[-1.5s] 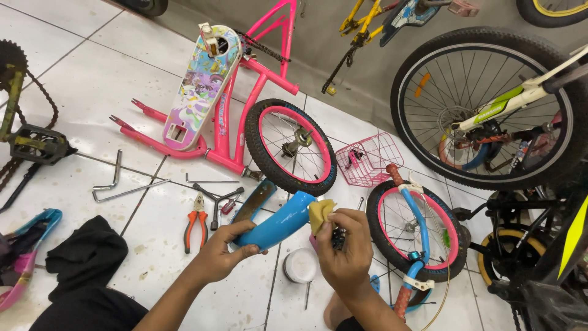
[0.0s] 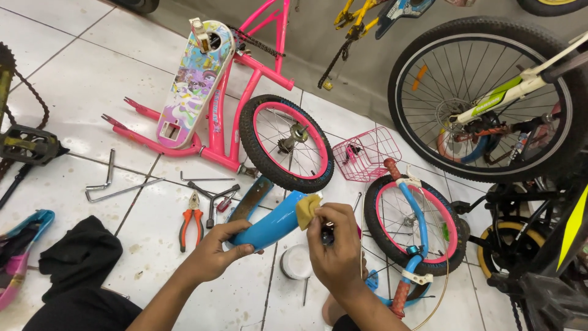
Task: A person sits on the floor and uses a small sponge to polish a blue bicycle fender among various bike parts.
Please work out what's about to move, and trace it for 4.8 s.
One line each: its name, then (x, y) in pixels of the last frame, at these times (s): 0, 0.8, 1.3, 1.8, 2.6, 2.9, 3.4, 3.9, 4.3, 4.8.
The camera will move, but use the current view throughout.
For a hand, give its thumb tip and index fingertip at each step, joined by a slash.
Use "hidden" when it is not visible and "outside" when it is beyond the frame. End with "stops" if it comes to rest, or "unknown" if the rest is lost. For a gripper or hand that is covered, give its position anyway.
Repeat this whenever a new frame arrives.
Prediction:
blue bicycle fender: (270, 226) (267, 225) (263, 220) (265, 220) (265, 223) (267, 226) (268, 231) (265, 238) (263, 239) (219, 213)
small yellow sponge: (307, 210) (301, 223) (300, 224) (304, 223) (298, 224) (323, 211) (312, 209) (294, 214) (300, 209) (307, 228)
left hand: (256, 246)/(260, 240) (254, 246)/(259, 237) (251, 243)/(257, 236) (252, 244)/(260, 233) (255, 247)/(262, 237) (256, 247)/(261, 239) (262, 251)/(264, 250) (263, 252)/(265, 251) (263, 252)/(262, 252) (214, 211)/(222, 199)
right hand: (317, 220)/(315, 213) (307, 230)/(309, 225) (306, 231)/(307, 226) (310, 229)/(311, 226) (306, 227)/(305, 225) (333, 220)/(332, 214) (315, 219)/(315, 213) (296, 222)/(299, 213) (305, 217)/(306, 205) (317, 224)/(312, 222)

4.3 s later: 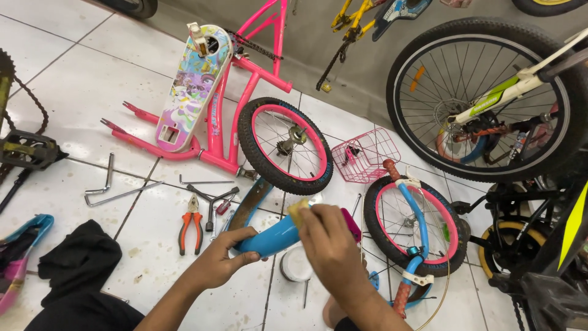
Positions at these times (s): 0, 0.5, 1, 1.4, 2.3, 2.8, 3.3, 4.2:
blue bicycle fender: (262, 241) (218, 215) (188, 227) (185, 233) (234, 244) (253, 236) (246, 233) (198, 221)
small yellow sponge: (298, 211) (306, 229) (283, 250) (282, 267) (291, 260) (295, 255) (306, 252) (305, 256)
left hand: (261, 254)/(260, 254) (212, 213)/(220, 201) (197, 209)/(186, 204) (181, 204)/(175, 199) (201, 206)/(202, 195) (197, 223)/(204, 195) (222, 218)/(217, 191) (177, 189)/(165, 188)
right hand: (302, 219)/(304, 206) (316, 225)/(310, 223) (291, 245)/(279, 245) (272, 240)/(277, 268) (297, 239)/(292, 248) (299, 240)/(299, 252) (308, 234)/(299, 237) (297, 255)/(296, 252)

